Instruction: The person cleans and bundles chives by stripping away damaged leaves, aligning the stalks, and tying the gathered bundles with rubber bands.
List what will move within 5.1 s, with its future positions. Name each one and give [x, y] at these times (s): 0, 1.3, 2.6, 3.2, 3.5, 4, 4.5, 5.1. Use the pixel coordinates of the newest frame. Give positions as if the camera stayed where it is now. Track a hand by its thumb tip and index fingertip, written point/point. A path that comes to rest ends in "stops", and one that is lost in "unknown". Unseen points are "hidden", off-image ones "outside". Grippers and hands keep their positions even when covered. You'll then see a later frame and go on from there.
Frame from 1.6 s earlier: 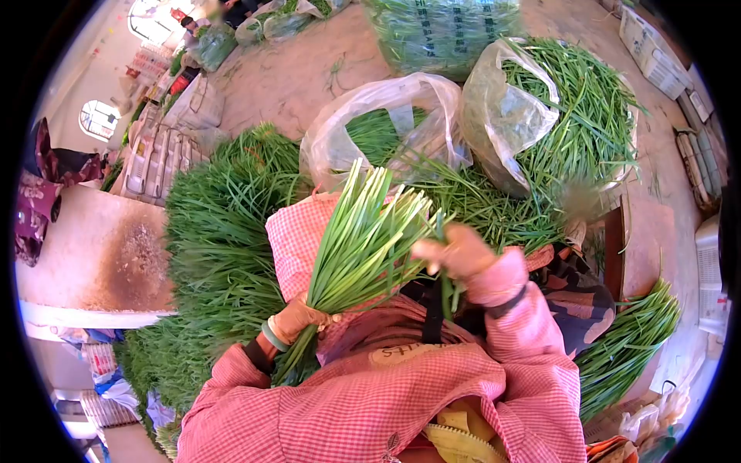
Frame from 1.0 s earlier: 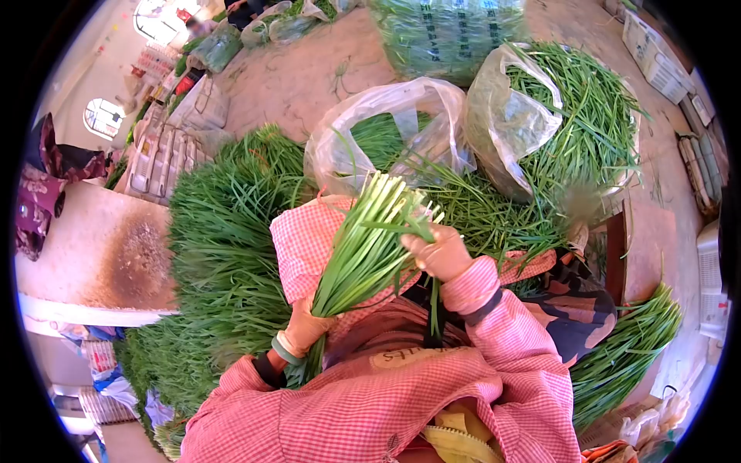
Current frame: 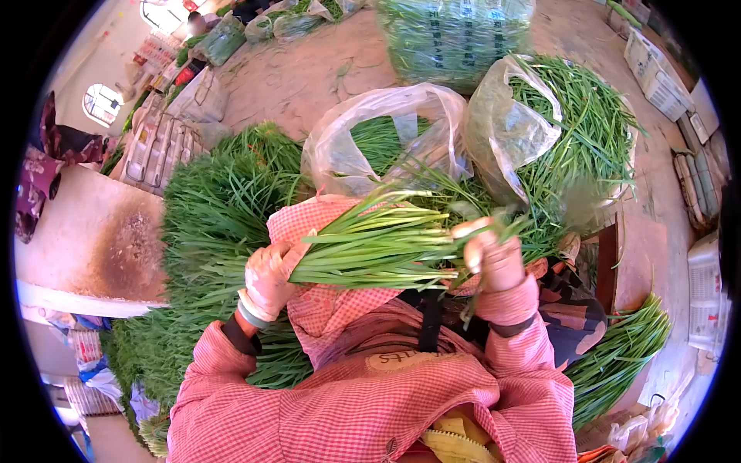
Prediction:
small handful of chives: [353, 252] [332, 177] [410, 279] [410, 287] [406, 293] [384, 276] [381, 279] [415, 290]
left hand: [292, 272]/[310, 237] [304, 242]/[317, 214] [409, 314]/[411, 287] [407, 322]/[415, 296] [402, 327]/[416, 299] [379, 316]/[394, 287] [385, 316]/[397, 281] [413, 315]/[445, 297]
right hand: [476, 234]/[469, 218] [453, 218]/[433, 218] [461, 241]/[477, 225] [508, 205]/[528, 184] [465, 201]/[471, 180] [554, 210]/[539, 212] [550, 214]/[559, 204] [444, 251]/[429, 216]

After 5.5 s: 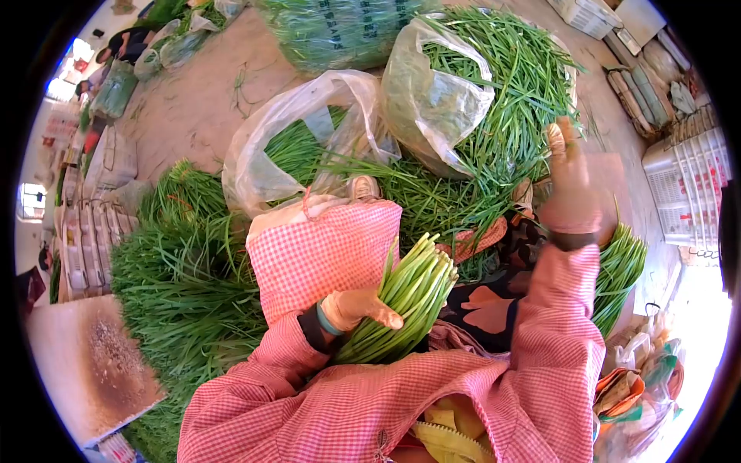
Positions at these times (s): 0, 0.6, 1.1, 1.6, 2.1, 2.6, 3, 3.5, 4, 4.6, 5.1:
small handful of chives: [403, 303] [435, 346] [409, 393] [350, 239] [670, 357] [643, 311] hidden hidden hidden hidden hidden
large bundle of chives: [616, 275] [616, 275] [616, 275] [616, 275] [616, 275] [616, 275] [616, 275] [654, 290] [651, 294] [638, 286] [635, 288]
left hand: [401, 326]/[436, 288] [434, 370]/[458, 343] [471, 375]/[491, 348] [320, 107]/[338, 35] unknown
right hand: [551, 136]/[537, 129] [470, 321]/[459, 266] [469, 348]/[503, 235] [506, 284]/[567, 243] [638, 355]/[665, 323] [640, 305]/[647, 299] [609, 266]/[634, 274] [611, 267]/[636, 276] [614, 267]/[638, 276] [621, 281]/[621, 282] [642, 288]/[646, 289]

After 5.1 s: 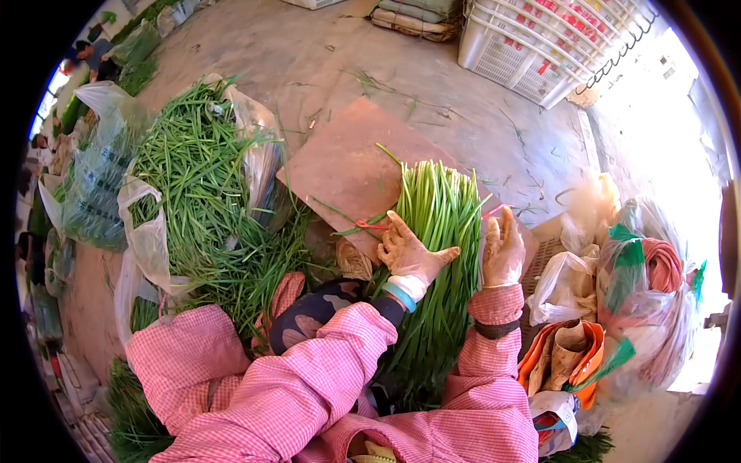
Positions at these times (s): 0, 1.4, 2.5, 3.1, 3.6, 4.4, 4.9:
large bundle of chives: [435, 257] [444, 244] [431, 264] [422, 265] [417, 267] [418, 271] [422, 266]
red tie band: [370, 226] [370, 226] [379, 208] [393, 212] [410, 212] [412, 213] [435, 222]
left hand: [454, 249]/[387, 215] [453, 245]/[394, 215] [380, 208]/[380, 208] [397, 210]/[394, 211] [400, 214]/[395, 212] [404, 219]/[402, 217] [407, 212]/[407, 201]
right hand: [483, 223]/[501, 212] [239, 269]/[231, 196] [521, 227]/[515, 221] [401, 212]/[400, 207] [411, 215]/[414, 216] [406, 215]/[411, 213] [448, 234]/[474, 209]

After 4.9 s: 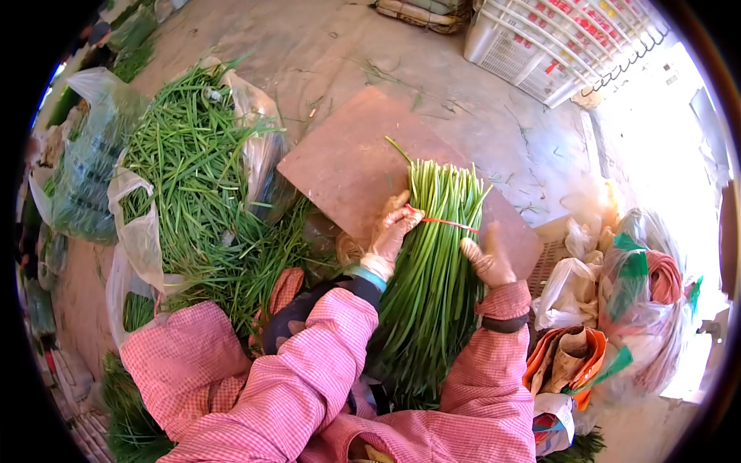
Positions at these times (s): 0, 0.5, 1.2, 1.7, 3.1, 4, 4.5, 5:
large bundle of chives: [431, 269] [405, 261] [419, 276] [412, 276] [522, 264] [444, 220] [430, 221] [436, 217]
red tie band: [442, 221] [422, 228] [439, 230] [434, 227] [452, 244] [375, 228] hidden hidden
left hand: [418, 212]/[417, 200] [479, 244]/[474, 241] [420, 181]/[407, 183] [419, 108]/[344, 83] [451, 245]/[498, 251] [373, 225]/[379, 182] [367, 217]/[368, 190] [371, 224]/[368, 203]
right hand: [460, 238]/[486, 212] [429, 250]/[430, 235] [471, 239]/[455, 230] [471, 239]/[453, 234] [444, 231]/[453, 229] [378, 248]/[376, 256] [366, 197]/[369, 196] [385, 129]/[384, 131]

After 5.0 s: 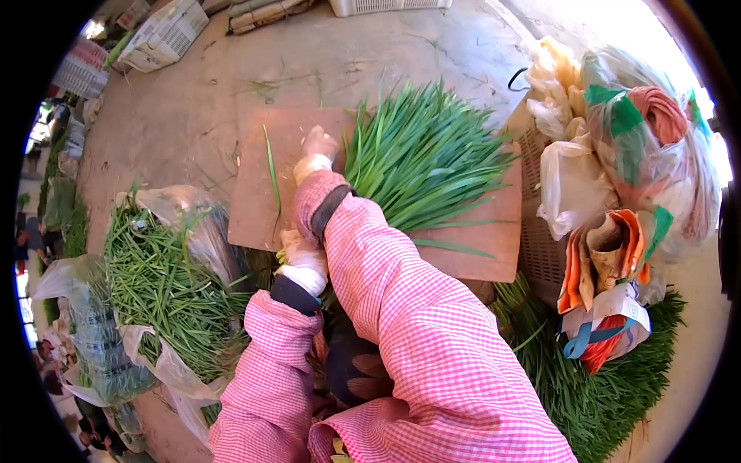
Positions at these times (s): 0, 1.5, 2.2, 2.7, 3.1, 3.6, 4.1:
large bundle of chives: [394, 185] [287, 350] outside outside outside outside outside
red tie band: hidden [160, 280] outside outside outside outside outside
left hand: [335, 235]/[321, 217] [124, 409]/[129, 343] outside outside outside outside outside
right hand: [297, 137]/[297, 138] [210, 277]/[160, 246] unknown

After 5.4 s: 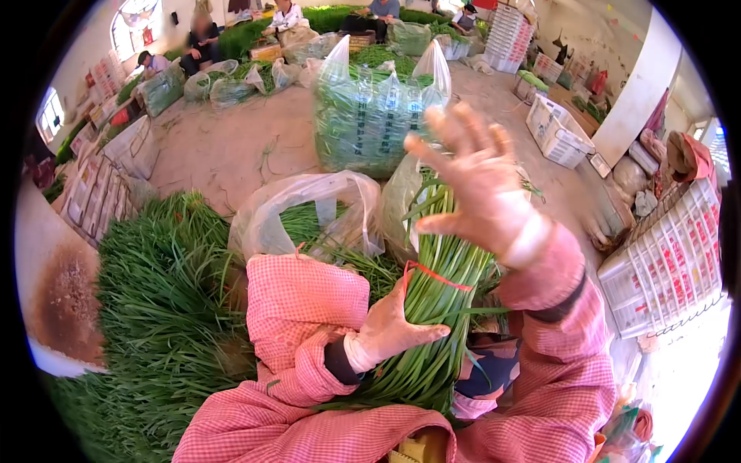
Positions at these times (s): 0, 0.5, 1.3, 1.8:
large bundle of chives: [431, 313] [437, 261] [448, 265] [435, 280]
red tie band: [438, 278] [458, 203] [456, 221] [444, 238]
left hand: [443, 330]/[421, 271] [458, 271]/[437, 190] [436, 260]/[457, 234] [433, 276]/[443, 250]
right hand: [432, 204]/[431, 149] [498, 192]/[497, 159] [500, 203]/[514, 190] [601, 238]/[596, 252]

